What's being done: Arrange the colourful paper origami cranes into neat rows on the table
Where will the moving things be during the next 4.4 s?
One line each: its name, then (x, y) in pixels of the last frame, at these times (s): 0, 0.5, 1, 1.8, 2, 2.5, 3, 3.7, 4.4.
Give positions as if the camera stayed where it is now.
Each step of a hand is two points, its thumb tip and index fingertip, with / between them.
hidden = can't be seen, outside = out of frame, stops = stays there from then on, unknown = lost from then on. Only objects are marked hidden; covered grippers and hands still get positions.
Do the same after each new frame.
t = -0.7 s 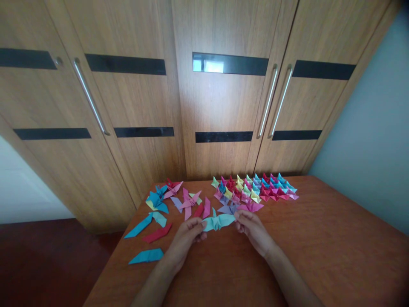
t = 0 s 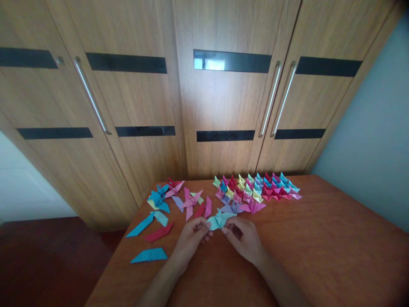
mint green origami crane: (219, 220) (236, 207) (275, 202) (268, 204) (269, 204) stops
pink origami crane: (191, 200) (191, 200) (191, 200) (191, 200) (191, 200) (191, 200) (191, 200) (192, 199) (212, 208)
left hand: (212, 223)/(212, 231) (219, 230)/(218, 237) (218, 236)/(219, 240) (217, 239)/(220, 241) (217, 239)/(220, 241) (215, 231)/(216, 236) (188, 204)/(188, 209) (189, 200)/(187, 203) (205, 209)/(206, 210)
right hand: (225, 228)/(226, 231) (242, 215)/(243, 220) (280, 208)/(281, 211) (273, 208)/(275, 210) (276, 208)/(278, 210) (241, 218)/(240, 222) (231, 230)/(230, 234) (232, 230)/(230, 234) (231, 226)/(230, 232)

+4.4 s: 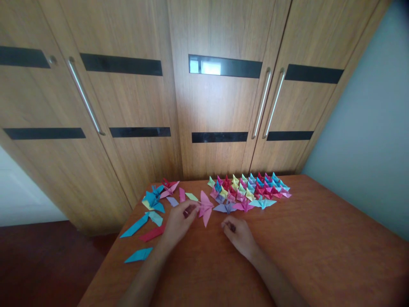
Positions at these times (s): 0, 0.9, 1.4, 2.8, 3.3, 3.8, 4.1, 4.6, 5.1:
pink origami crane: (206, 207) (224, 226) (219, 225) (221, 225) (216, 218) (220, 219) (225, 215) (281, 196) (282, 201)
left hand: (199, 208)/(201, 209) (220, 227)/(221, 226) (215, 224)/(216, 228) (211, 226)/(210, 230) (205, 218)/(204, 224) (214, 221)/(213, 227) (217, 223)/(214, 230) (222, 231)/(220, 238) (220, 232)/(219, 237)
right hand: (225, 225)/(224, 230) (227, 218)/(229, 223) (225, 224)/(225, 227) (237, 221)/(240, 229) (237, 212)/(238, 223) (225, 224)/(225, 226) (230, 219)/(230, 222) (285, 202)/(287, 202) (285, 204)/(287, 205)

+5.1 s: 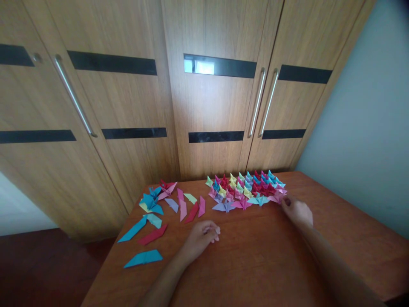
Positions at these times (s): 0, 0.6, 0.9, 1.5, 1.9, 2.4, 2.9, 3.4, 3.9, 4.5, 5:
blue origami crane: (150, 203) (150, 203) (150, 203) (150, 203) (150, 203) (156, 203) (213, 210) (218, 216) (216, 224) (215, 231) (216, 222)
left hand: (220, 230)/(220, 236) (219, 232)/(220, 236) (219, 231)/(220, 235) (202, 214)/(204, 218) (155, 200)/(153, 195) (154, 201)/(155, 198) (206, 212)/(210, 209) (209, 219)/(211, 213) (212, 227)/(214, 229) (214, 230)/(214, 236) (209, 224)/(211, 227)
right hand: (281, 200)/(283, 201) (279, 199)/(280, 201) (278, 200)/(281, 201) (239, 211)/(238, 215) (229, 222)/(231, 230) (231, 218)/(233, 226) (227, 215)/(221, 219) (223, 218)/(219, 221) (221, 223)/(220, 228) (219, 228)/(219, 233) (228, 218)/(227, 221)

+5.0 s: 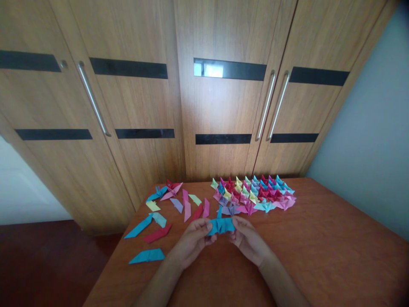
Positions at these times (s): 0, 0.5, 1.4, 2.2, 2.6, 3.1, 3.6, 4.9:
blue origami crane: (220, 225) (222, 225) (220, 221) (297, 191) (307, 203) (301, 202) stops
left hand: (213, 226)/(214, 230) (211, 225)/(211, 231) (218, 223)/(213, 236) (223, 229)/(221, 242) stops
right hand: (232, 222)/(232, 225) (239, 215)/(240, 224) (224, 223)/(226, 229) (301, 196)/(303, 198) (311, 206)/(314, 206) (304, 206)/(309, 205) stops

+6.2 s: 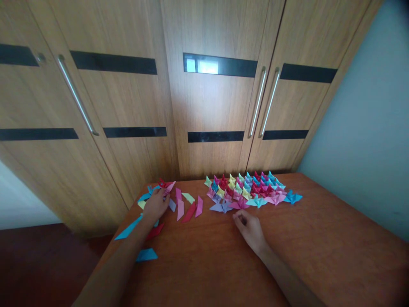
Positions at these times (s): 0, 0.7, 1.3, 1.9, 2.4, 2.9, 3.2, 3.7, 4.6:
pink origami crane: (168, 189) (213, 216) (213, 224) (213, 231) (212, 226) (209, 223) (204, 213) (208, 221) (281, 210)
left hand: (169, 194)/(169, 191) (210, 235)/(215, 221) (206, 228)/(208, 232) (210, 231)/(209, 240) (205, 226)/(206, 234) (200, 223)/(197, 232) (199, 218)/(197, 227) (206, 223)/(204, 234) (210, 230)/(208, 240)
right hand: (235, 215)/(235, 221) (217, 213)/(214, 216) (218, 220)/(214, 222) (215, 230)/(215, 237) (223, 222)/(223, 227) (225, 216)/(227, 223) (230, 211)/(232, 219) (213, 231)/(214, 230) (286, 214)/(288, 218)

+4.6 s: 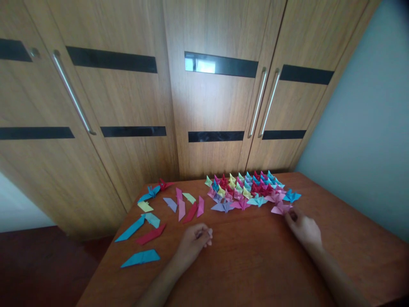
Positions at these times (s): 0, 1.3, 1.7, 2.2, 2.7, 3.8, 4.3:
blue origami crane: (151, 193) (151, 193) (151, 193) (151, 193) (154, 192) (221, 226) (218, 234)
left hand: (213, 230)/(211, 240) (213, 230)/(211, 239) (213, 231)/(212, 240) (172, 202)/(174, 198) (154, 189)/(153, 190) (217, 234)/(219, 219) (216, 233)/(216, 240)
right hand: (286, 213)/(288, 216) (287, 212)/(290, 214) (282, 210)/(283, 210) (220, 226)/(222, 233) (220, 228)/(221, 234) (224, 224)/(222, 228) (222, 234)/(221, 239)

